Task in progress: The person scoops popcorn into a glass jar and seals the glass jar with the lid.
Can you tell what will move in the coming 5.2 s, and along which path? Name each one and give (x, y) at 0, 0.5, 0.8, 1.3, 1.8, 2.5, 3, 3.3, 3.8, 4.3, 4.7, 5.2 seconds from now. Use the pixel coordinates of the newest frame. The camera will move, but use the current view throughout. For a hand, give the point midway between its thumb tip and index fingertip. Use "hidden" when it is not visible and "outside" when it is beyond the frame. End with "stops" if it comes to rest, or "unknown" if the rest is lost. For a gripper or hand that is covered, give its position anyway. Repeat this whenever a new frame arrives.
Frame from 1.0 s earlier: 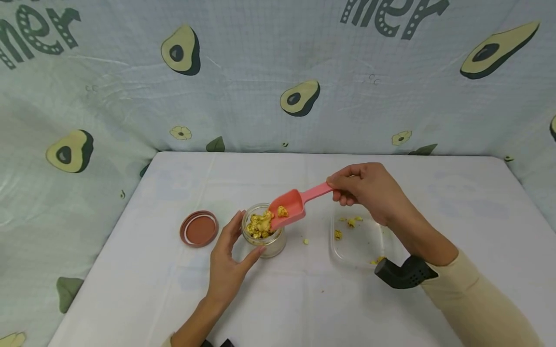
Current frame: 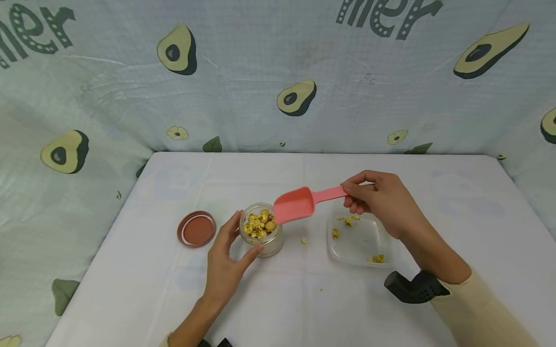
pink plastic scoop: (306, 201) (357, 213) (373, 228) (369, 234) stops
reddish-brown jar lid: (196, 228) (196, 228) (196, 228) (196, 228) (196, 228) (196, 229) (197, 231) (201, 231) (209, 229) (214, 230) (225, 218) (263, 223)
left hand: (248, 230) (247, 230) (238, 229) (195, 230) (189, 227) (190, 231) (190, 230) (193, 230) (202, 230) (212, 227) (228, 216) (269, 221)
right hand: (340, 188) (390, 207) (406, 221) (401, 216) (311, 215) (261, 230) stops

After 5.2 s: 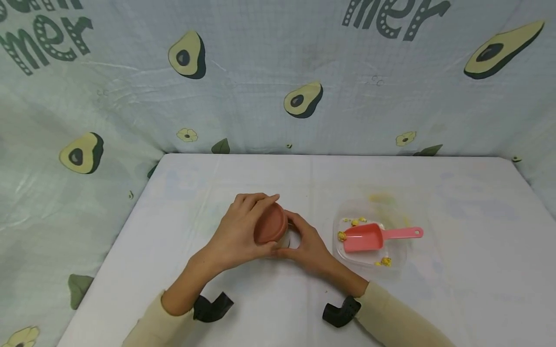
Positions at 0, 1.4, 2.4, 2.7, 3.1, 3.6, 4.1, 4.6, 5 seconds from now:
left hand: (274, 222) (272, 221) (278, 230) (276, 224) (276, 227) (276, 228) (278, 222) (280, 229) (278, 234)

